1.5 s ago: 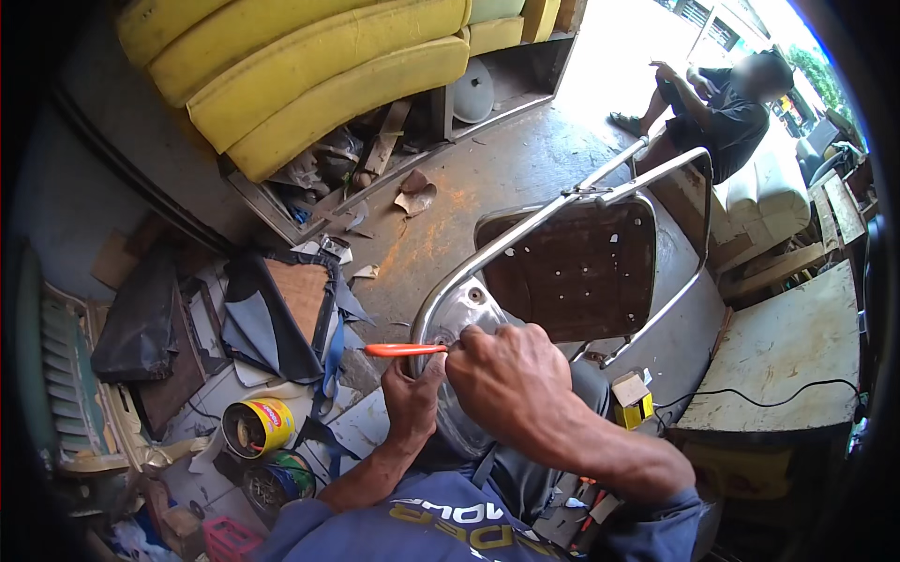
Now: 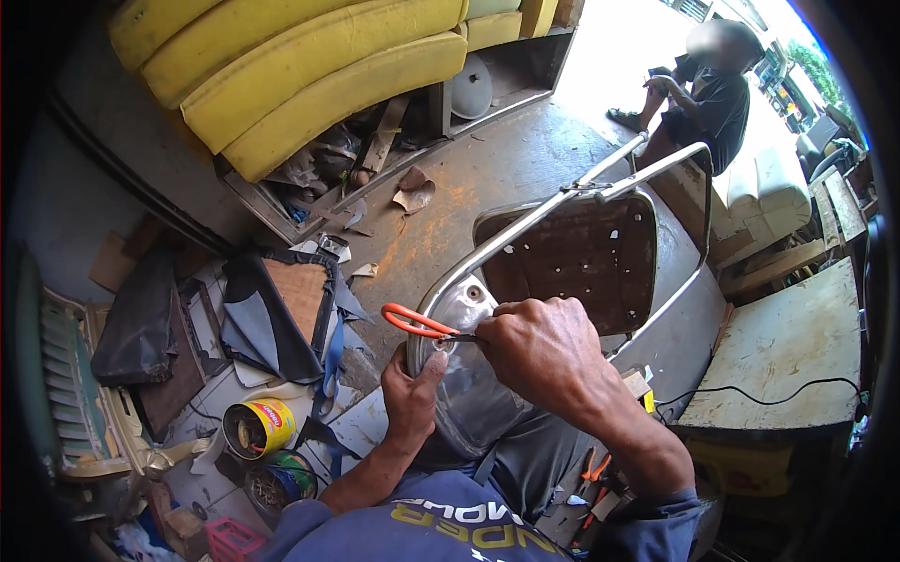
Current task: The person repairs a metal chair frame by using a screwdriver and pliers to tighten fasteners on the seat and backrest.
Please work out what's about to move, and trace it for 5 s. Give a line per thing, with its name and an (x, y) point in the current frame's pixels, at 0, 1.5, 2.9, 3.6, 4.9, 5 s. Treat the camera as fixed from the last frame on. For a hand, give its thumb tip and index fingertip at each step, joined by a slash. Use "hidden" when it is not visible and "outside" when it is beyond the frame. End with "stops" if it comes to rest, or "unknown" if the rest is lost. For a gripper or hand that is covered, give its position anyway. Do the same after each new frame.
orange-handled scissors: (472, 336) (445, 353) (457, 334) (467, 334) stops
right hand: (503, 348)/(511, 345) (468, 393)/(477, 381) (484, 347)/(485, 342) (495, 349)/(498, 344) (485, 343)/(494, 338) (482, 345)/(491, 341)

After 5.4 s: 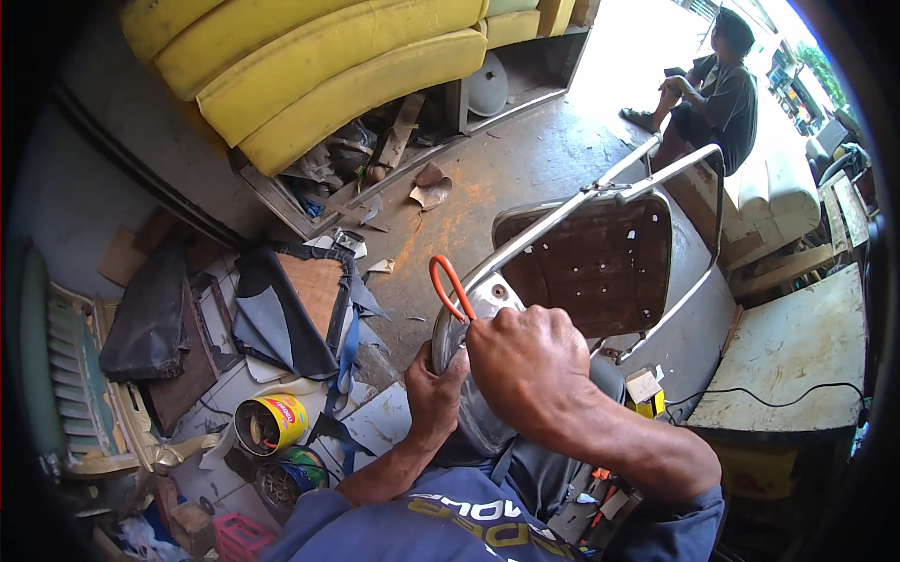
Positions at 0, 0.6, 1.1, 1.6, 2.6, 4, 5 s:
orange-handled scissors: (468, 322) (458, 324) (502, 334) (460, 321) (466, 316) (432, 317) (572, 361)
right hand: (492, 360)/(495, 354) (469, 364)/(475, 360) (513, 340)/(523, 334) (481, 359)/(486, 357) (490, 344)/(499, 341) (460, 362)/(470, 361) (575, 375)/(575, 370)

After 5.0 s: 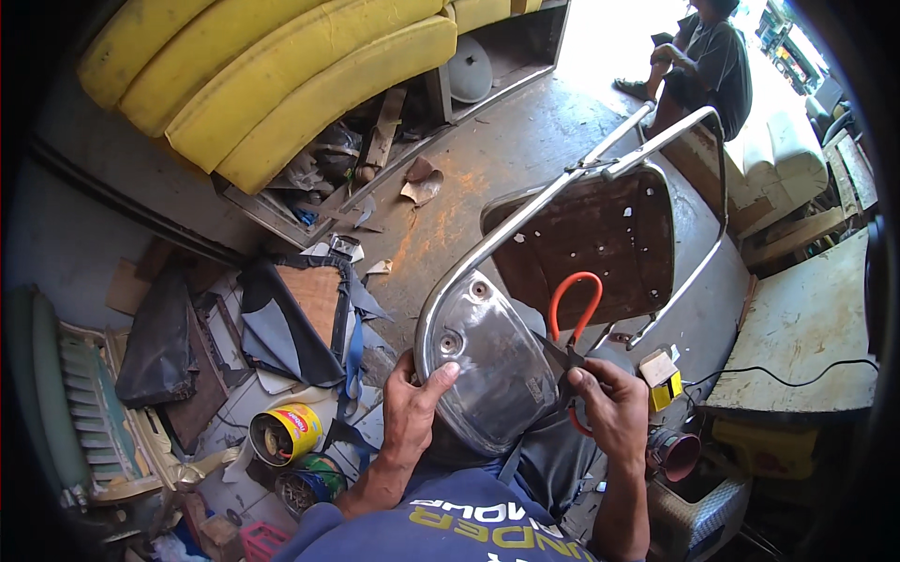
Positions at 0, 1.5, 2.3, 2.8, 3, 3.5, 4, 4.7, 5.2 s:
orange-handled scissors: (570, 357) (466, 329) (507, 342) (464, 339) (449, 347) (437, 332) (510, 327) (499, 317) (478, 338)
right hand: (573, 372)/(574, 366) (495, 329)/(503, 332) (531, 364)/(537, 365) (488, 371)/(498, 364) (464, 383)/(482, 382) (453, 298)/(462, 298) (538, 339)/(539, 330) (517, 338)/(529, 336) (513, 357)/(519, 350)

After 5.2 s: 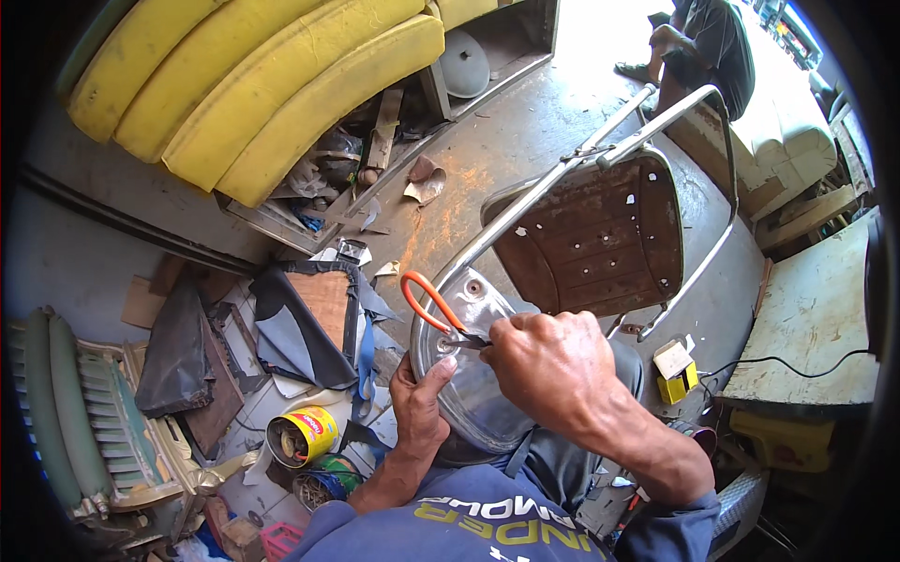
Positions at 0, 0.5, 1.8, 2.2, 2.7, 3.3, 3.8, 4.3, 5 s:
orange-handled scissors: (474, 340) (444, 340) (478, 331) (511, 337) (512, 329) (505, 343) (468, 350) (456, 343) (521, 343)
right hand: (510, 359)/(517, 351) (470, 369)/(484, 364) (503, 341)/(518, 335) (522, 352)/(539, 350) (520, 344)/(533, 346) (516, 355)/(534, 356) (487, 369)/(506, 362) (476, 355)/(490, 354) (542, 358)/(557, 358)

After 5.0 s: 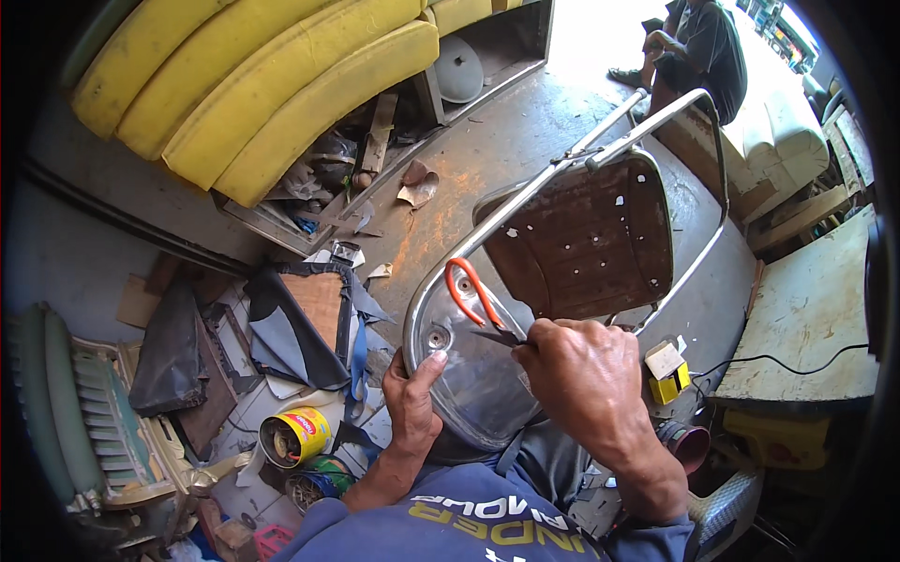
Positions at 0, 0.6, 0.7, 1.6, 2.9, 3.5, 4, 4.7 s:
metal folding chair frame: (574, 246) (570, 245) (571, 244) (561, 252) (530, 238) (569, 243) stops
orange-handled scissors: (509, 337) (536, 332) (523, 335) (662, 377) (627, 489) stops
yellow-handled screwdriver: hidden hidden hidden (602, 441) (602, 441) (602, 441) (602, 441) (628, 409)
small metal screw: hidden hidden hidden hidden hidden hidden (604, 405) (569, 384)
left hand: (439, 358)/(434, 338) (434, 360)/(428, 340) (433, 359)/(429, 339) (423, 347)/(416, 330) (386, 326)/(393, 314) (449, 351)/(438, 320) (600, 406)/(603, 402) (558, 386)/(564, 378)
right hand: (531, 353)/(545, 354) (547, 346)/(562, 349) (537, 348)/(553, 351) (662, 393)/(662, 398) (600, 444)/(609, 439) (617, 417)/(616, 413) (610, 414)/(622, 402) (616, 428)/(620, 421)

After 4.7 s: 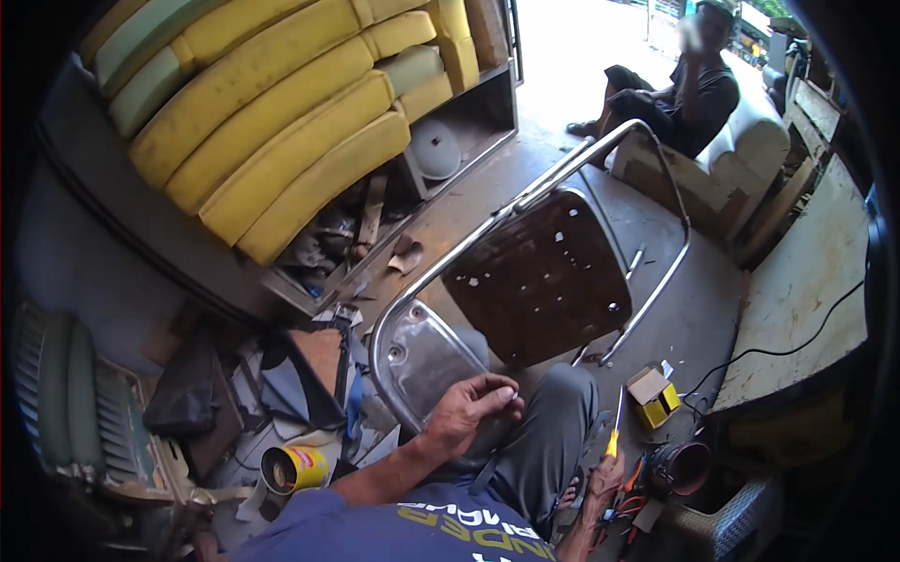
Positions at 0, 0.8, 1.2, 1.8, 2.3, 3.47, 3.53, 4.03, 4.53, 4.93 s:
metal folding chair frame: (527, 288) (527, 288) (527, 288) (527, 288) (530, 291) (541, 294) (545, 292) (531, 291) (532, 282) (530, 281)
yellow-handled screwdriver: (615, 436) (525, 424) (529, 432) (530, 413) (524, 410) (426, 371) (413, 367) (387, 347) (388, 344) (394, 349)
small metal screw: (513, 390) (452, 356) (460, 362) (458, 356) (457, 351) (382, 352) (375, 350) (359, 347) (370, 351) (368, 353)
left hand: (503, 393)/(511, 387) (437, 358)/(447, 352) (447, 361)/(455, 354) (439, 369)/(436, 339) (414, 381)/(409, 363) (424, 382)/(419, 368) (426, 382)/(421, 367) (419, 383)/(417, 369) (421, 386)/(419, 368) (430, 384)/(428, 369)
right hand: (604, 456)/(609, 449) (537, 446)/(547, 427) (541, 452)/(548, 435) (548, 431)/(546, 417) (542, 426)/(546, 413) (460, 397)/(456, 374) (448, 396)/(444, 367) (404, 373)/(401, 353) (410, 348)/(415, 335) (423, 371)/(440, 352)

